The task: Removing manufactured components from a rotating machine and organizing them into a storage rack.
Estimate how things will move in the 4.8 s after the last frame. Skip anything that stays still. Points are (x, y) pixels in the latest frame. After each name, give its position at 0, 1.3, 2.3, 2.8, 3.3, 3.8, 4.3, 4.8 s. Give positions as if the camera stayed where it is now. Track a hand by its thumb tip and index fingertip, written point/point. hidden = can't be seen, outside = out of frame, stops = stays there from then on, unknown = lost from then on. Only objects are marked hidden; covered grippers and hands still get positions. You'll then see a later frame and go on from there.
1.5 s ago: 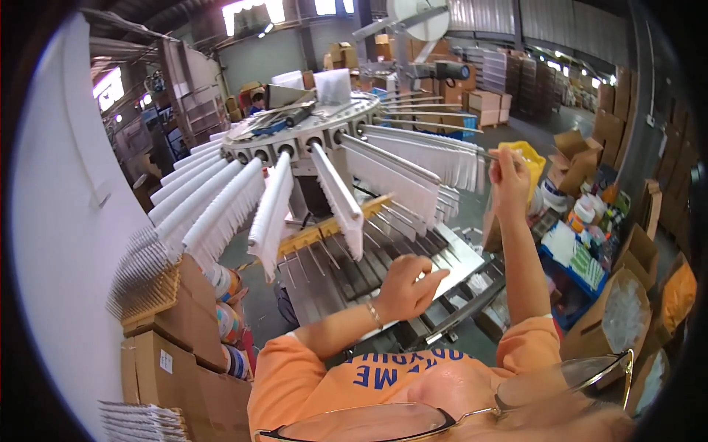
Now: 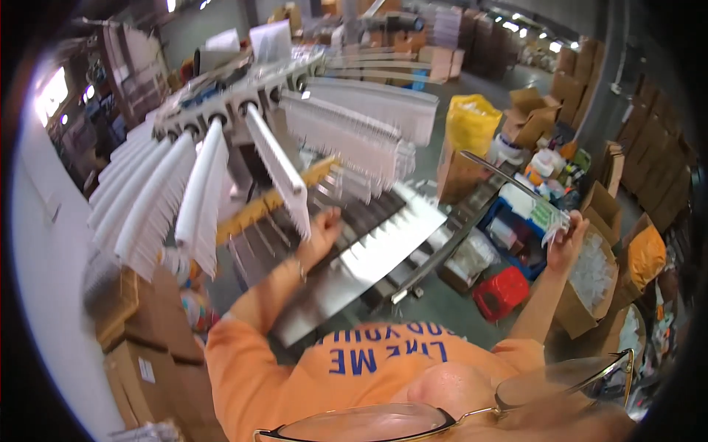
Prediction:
long metal transfer rod: (520, 185) (429, 221) (445, 210) (416, 191) (469, 236) (469, 251) (482, 216) (503, 129)
left hand: (342, 227)/(341, 213) (352, 198)/(350, 203) (360, 202)/(361, 198) (348, 181)/(350, 175) (416, 218)/(422, 197) (404, 222)/(410, 213) (423, 197)/(428, 190) (443, 112)/(448, 100)
right hand: (583, 222)/(568, 221) (477, 246)/(468, 239) (487, 240)/(481, 233) (449, 211)/(441, 207) (536, 254)/(536, 247) (539, 271)/(538, 265) (542, 225)/(540, 218) (559, 161)/(550, 155)

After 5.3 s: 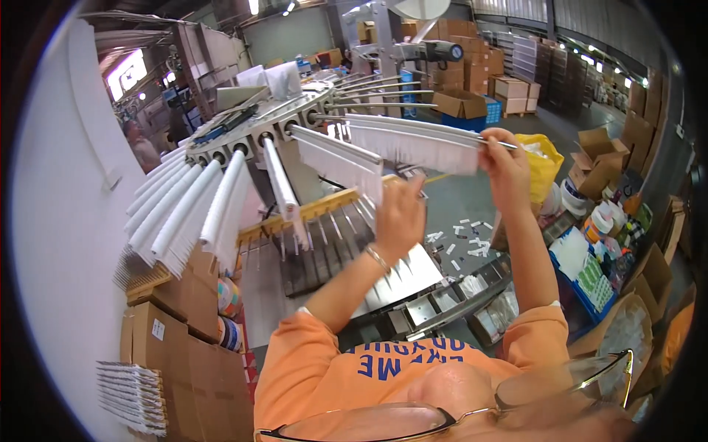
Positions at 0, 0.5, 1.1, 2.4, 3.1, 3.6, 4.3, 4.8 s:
long metal transfer rod: (431, 129) (385, 126) (402, 123) (421, 264) (394, 241) (408, 248) (444, 251) (459, 260)
left hand: (417, 202)/(419, 178) (356, 294)/(360, 289) (351, 296)/(355, 293) (363, 208)/(365, 209) (370, 216)/(374, 217) (361, 209)/(361, 214) (391, 230)/(388, 207) (404, 249)/(412, 216)
right hand: (495, 140)/(487, 136) (464, 123)/(451, 136) (472, 120)/(459, 140) (481, 307)/(473, 301) (426, 270)/(421, 264) (452, 281)/(447, 274) (486, 291)/(479, 287) (520, 314)/(512, 301)

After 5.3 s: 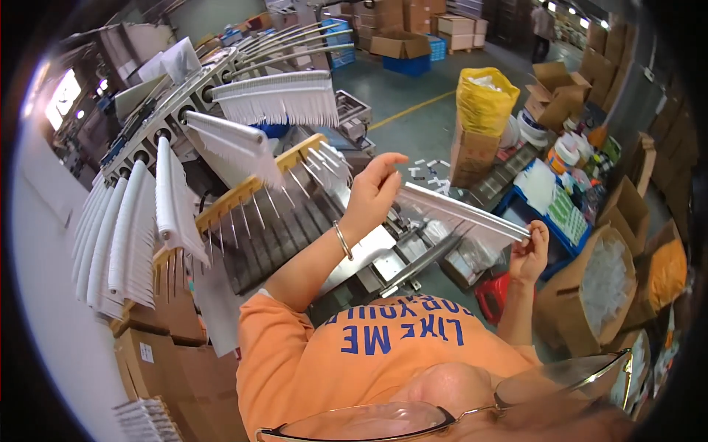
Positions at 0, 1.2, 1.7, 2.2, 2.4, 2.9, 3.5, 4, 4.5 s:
long metal transfer rod: (465, 208) (311, 53) (311, 52) (357, 52) (425, 60) (404, 190) (383, 204) (386, 205) (416, 202)
left hand: (393, 172)/(398, 159) (375, 236)/(383, 226) (339, 260)/(341, 257) (339, 263)/(340, 259) (321, 259)/(322, 253) (329, 175)/(330, 168) (318, 172)/(324, 170) (326, 180)/(329, 179) (350, 218)/(357, 198)
right hand: (537, 231)/(534, 225) (390, 35)/(375, 43) (392, 33)/(383, 52) (429, 38)/(415, 53) (499, 61)/(491, 73) (490, 219)/(479, 215) (431, 235)/(423, 226) (460, 250)/(454, 242) (501, 237)/(492, 235)

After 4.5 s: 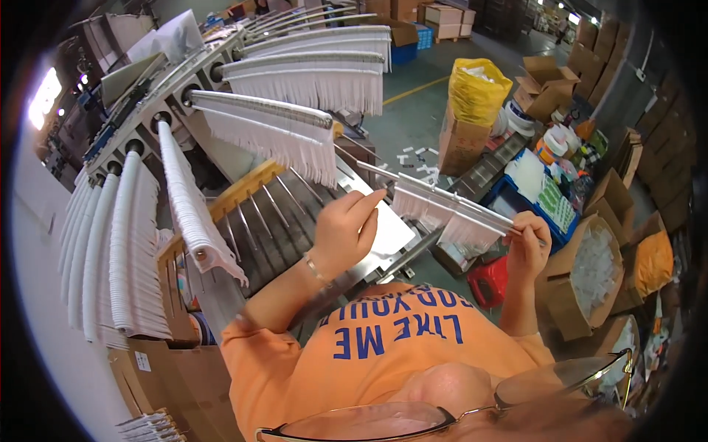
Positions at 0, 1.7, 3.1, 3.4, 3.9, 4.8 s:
long metal transfer rod: (442, 194) (271, 243) stops
wooden rack with metal pegs: (243, 188) (214, 240) (119, 361) stops
wooden peg rack with white strips: (144, 418) (144, 418) (144, 418) (144, 418) (147, 414) (139, 399)
left hand: (374, 212)/(382, 190) (171, 319)/(167, 307) (153, 357)/(154, 355) (184, 409)/(181, 409) (177, 401)/(176, 402) (141, 407)/(136, 414)
right hand: (523, 228)/(515, 226) (326, 196)/(308, 165) (92, 381)/(79, 377) (95, 379)/(80, 375) (95, 375)/(89, 376) (162, 377)/(166, 380)

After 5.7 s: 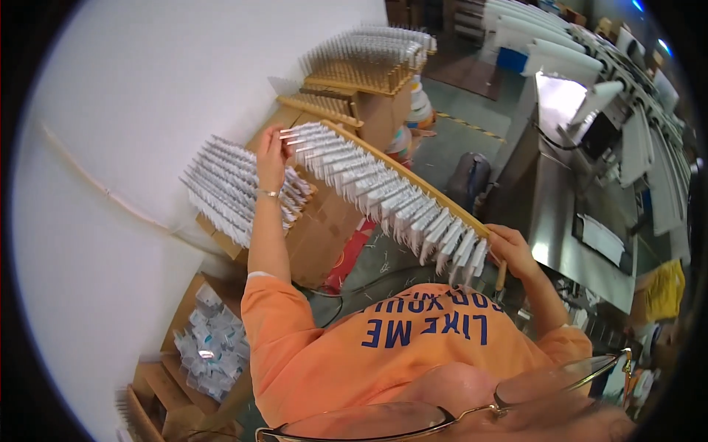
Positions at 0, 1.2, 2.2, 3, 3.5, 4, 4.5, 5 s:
long metal transfer rod: (604, 231) (604, 231) (604, 231) (604, 231) (605, 226) (618, 270) (648, 283) (639, 290)
wooden peg rack with white strips: (393, 193) (624, 213) (601, 179) (593, 184) (622, 206) stops
left hand: (276, 134)/(279, 127) (547, 179)/(547, 184) (589, 166)/(587, 164) (567, 188)/(570, 185) (556, 216)/(559, 208) (574, 257)/(569, 263) (618, 288)/(611, 298) (599, 322)/(596, 328)
right hand: (490, 234)/(478, 231) (653, 235)/(650, 228) (649, 226)/(646, 219) (634, 229)/(634, 224) (622, 258)/(626, 251) (631, 284)/(631, 289) (624, 324)/(625, 327) (601, 337)/(603, 334)

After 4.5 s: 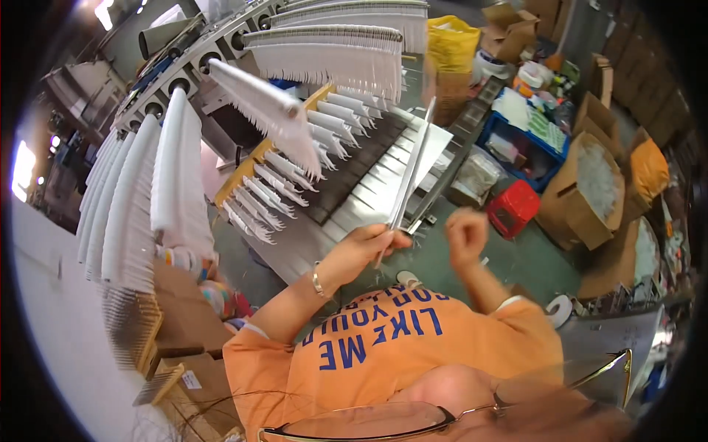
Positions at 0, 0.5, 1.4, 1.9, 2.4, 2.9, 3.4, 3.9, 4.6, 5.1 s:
long metal transfer rod: (409, 177) (406, 197) (275, 274) (351, 257) (435, 274) (506, 90) (524, 62) (531, 66) (513, 75) (544, 79)
left hand: (391, 233)/(401, 245) (426, 266)/(435, 259) (275, 216)/(263, 196) (287, 245)/(280, 226) (372, 272)/(369, 283) (486, 140)/(494, 142) (509, 104)/(505, 102) (519, 109)/(516, 105) (523, 94)/(519, 94) (466, 57)/(458, 49)
right hand: (455, 218)/(459, 217) (452, 258)/(449, 253) (395, 282)/(382, 276) (455, 276)/(452, 272) (516, 198)/(511, 187) (481, 157)/(491, 145) (537, 107)/(536, 103) (543, 110)/(542, 106) (530, 120)/(529, 116) (547, 124)/(547, 120)

